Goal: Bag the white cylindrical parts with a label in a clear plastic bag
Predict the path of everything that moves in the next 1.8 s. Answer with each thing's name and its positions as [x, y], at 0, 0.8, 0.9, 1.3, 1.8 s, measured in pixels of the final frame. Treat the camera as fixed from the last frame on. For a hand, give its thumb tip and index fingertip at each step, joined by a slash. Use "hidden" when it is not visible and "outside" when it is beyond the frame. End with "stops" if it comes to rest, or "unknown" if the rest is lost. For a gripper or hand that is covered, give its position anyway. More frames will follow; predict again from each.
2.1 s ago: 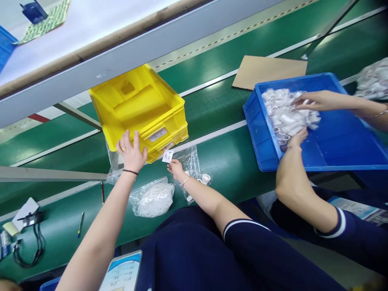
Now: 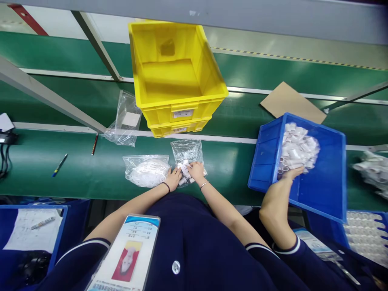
left hand: [178, 181]/[181, 174] [179, 181]/[183, 169] [183, 174]/[177, 162] [184, 168]/[177, 165] [180, 169]/[179, 170]
right hand: [188, 167]/[189, 167] [196, 163]/[199, 160] [195, 162]/[205, 157] [190, 167]/[201, 156] [194, 166]/[195, 164]

